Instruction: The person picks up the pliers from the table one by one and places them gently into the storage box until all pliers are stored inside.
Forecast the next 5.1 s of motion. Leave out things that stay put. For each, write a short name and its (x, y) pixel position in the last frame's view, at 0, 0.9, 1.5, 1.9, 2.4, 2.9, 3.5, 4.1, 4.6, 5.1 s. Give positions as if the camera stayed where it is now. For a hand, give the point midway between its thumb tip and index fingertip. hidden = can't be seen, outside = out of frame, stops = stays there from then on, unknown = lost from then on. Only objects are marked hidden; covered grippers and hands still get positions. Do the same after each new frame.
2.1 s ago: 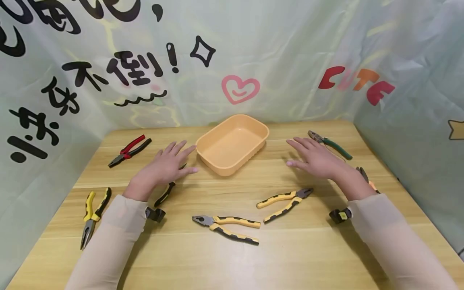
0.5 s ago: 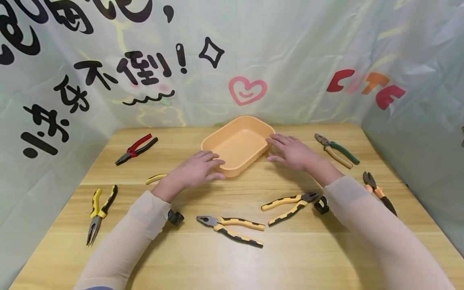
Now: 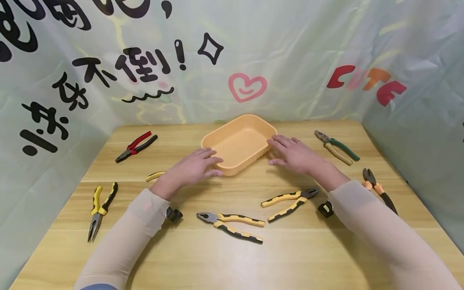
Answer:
orange plastic storage box: (239, 145) (243, 150) (244, 153) (244, 152) (246, 155) (247, 158) stops
left hand: (226, 168) (223, 165) (220, 159) stops
right hand: (272, 152) (274, 166) (274, 163) (278, 160) (281, 168) (282, 173) (284, 161) (283, 161) (283, 164) (287, 167)

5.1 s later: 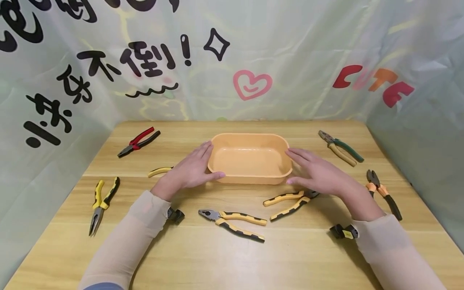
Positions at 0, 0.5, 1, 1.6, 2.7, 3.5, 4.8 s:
yellow and black pliers: (294, 201) (294, 201) (294, 201) (294, 201) (293, 204) (294, 201) (290, 186)
right hand: (292, 166) (301, 177) (300, 187) (300, 198) (298, 206) (299, 205) (296, 191)

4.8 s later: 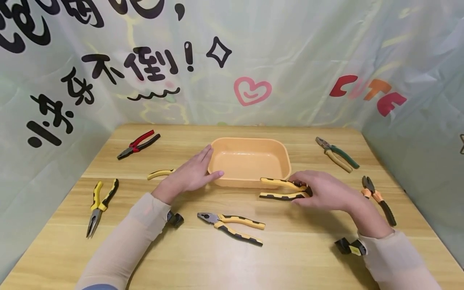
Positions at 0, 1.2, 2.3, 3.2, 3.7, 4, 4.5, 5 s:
yellow and black pliers: (289, 189) (264, 159) (243, 165) (244, 171) stops
right hand: (294, 194) (272, 163) (252, 167) (248, 167) (250, 166) (250, 168) (252, 172) (252, 178)

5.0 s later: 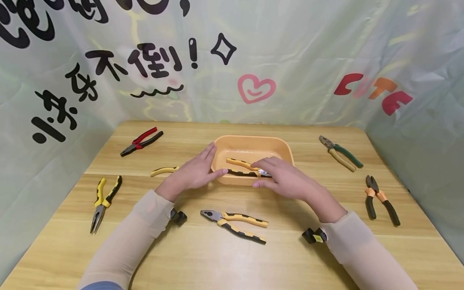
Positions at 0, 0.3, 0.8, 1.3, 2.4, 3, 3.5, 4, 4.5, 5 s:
yellow and black pliers: (232, 223) (232, 223) (232, 223) (232, 223) (234, 219) (235, 220) (242, 219) (249, 213) (251, 209) (254, 202)
right hand: (255, 176) (255, 181) (249, 195) (246, 211) (249, 222) (240, 224) (249, 223) (254, 215) (256, 210) (260, 202)

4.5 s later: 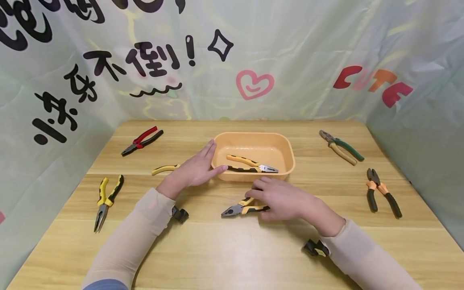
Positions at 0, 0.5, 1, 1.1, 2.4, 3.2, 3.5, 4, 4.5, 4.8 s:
yellow and black pliers: (252, 205) (255, 198) (258, 190) (258, 188) (266, 165) (259, 151) (255, 149) (255, 150) (251, 153) (250, 154)
right hand: (256, 206) (260, 198) (264, 190) (265, 189) (273, 166) (263, 152) (258, 150) (258, 152) (256, 154) (254, 155)

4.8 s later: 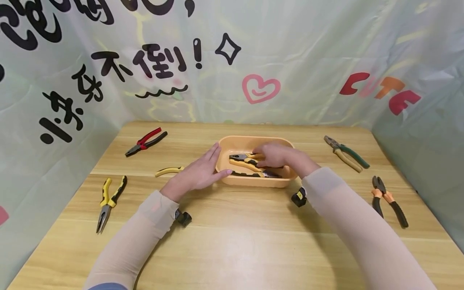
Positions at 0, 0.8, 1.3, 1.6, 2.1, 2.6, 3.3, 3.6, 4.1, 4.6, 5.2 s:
right hand: (258, 158) (255, 158) (258, 158) (260, 157) (267, 157) (273, 159) (289, 159) (297, 162) (312, 158) (328, 158) (342, 156)

